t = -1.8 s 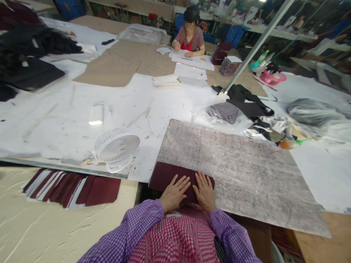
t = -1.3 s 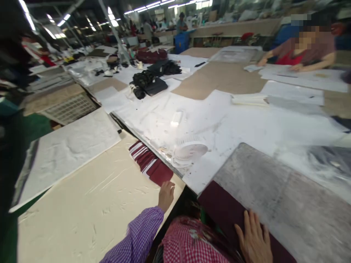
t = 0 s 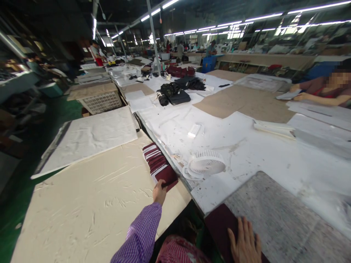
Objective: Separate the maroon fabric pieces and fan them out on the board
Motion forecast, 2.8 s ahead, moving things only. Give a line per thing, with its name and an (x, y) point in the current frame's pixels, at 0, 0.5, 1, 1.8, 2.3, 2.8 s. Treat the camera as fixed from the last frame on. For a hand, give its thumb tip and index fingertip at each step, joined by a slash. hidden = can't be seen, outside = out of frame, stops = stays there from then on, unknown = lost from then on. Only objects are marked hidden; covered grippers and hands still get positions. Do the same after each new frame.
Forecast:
stack of maroon fabric pieces: (167, 176) (186, 201) (226, 210) (251, 223) (239, 221) (238, 215)
left hand: (167, 183)/(165, 181) (175, 200)/(177, 196) unknown
right hand: (231, 234)/(237, 217) (232, 228)/(238, 210) (251, 241)/(241, 235) outside/(310, 259) (282, 241)/(271, 226) (306, 228)/(266, 205)

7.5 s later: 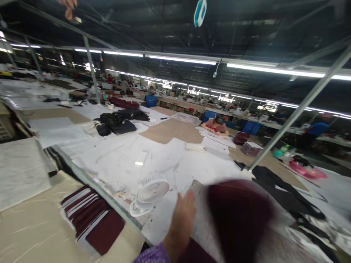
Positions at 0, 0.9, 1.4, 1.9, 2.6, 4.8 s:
stack of maroon fabric pieces: hidden (193, 248) (177, 233) (173, 231) (131, 236) (222, 229)
left hand: (177, 193)/(190, 189) (187, 235)/(193, 218) (174, 220)/(175, 213) (169, 219)/(170, 213) (117, 235)/(125, 233) (161, 191)/(178, 189)

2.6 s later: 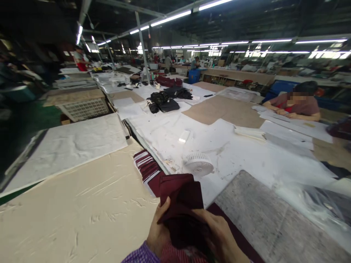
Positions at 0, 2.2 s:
stack of maroon fabric pieces: (182, 203) (309, 254)
left hand: (170, 196)/(175, 197) (213, 176)/(234, 179)
right hand: (198, 223)/(188, 217) (310, 252)/(302, 237)

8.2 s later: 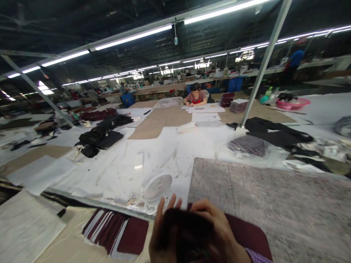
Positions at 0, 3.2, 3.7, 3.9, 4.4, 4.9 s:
stack of maroon fabric pieces: (188, 235) (192, 234) (194, 229) (209, 235) (239, 245) (243, 247)
left hand: (174, 224)/(179, 209) (168, 214)/(177, 209) (184, 217)/(177, 199) (197, 222)/(188, 199) (229, 228)/(215, 195) (241, 241)/(224, 202)

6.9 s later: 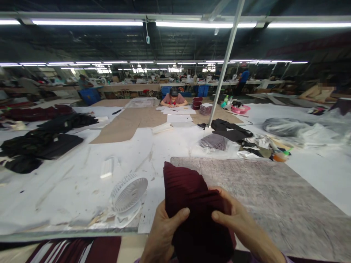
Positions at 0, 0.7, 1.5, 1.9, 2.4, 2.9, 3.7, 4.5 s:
stack of maroon fabric pieces: (196, 213) (193, 209) (193, 210) (188, 206) (192, 210) (190, 207) (199, 213) (197, 230)
left hand: (192, 207)/(185, 185) (189, 203)/(185, 183) (190, 207)/(190, 191) (182, 200)/(171, 178) (188, 208)/(184, 189) (183, 202)/(177, 181) (199, 214)/(197, 199) (188, 211)/(180, 193)
right hand: (213, 211)/(205, 194) (206, 204)/(205, 190) (198, 205)/(200, 193) (202, 205)/(196, 200) (206, 208)/(206, 192) (203, 212)/(195, 202) (200, 207)/(202, 194) (232, 237)/(220, 215)

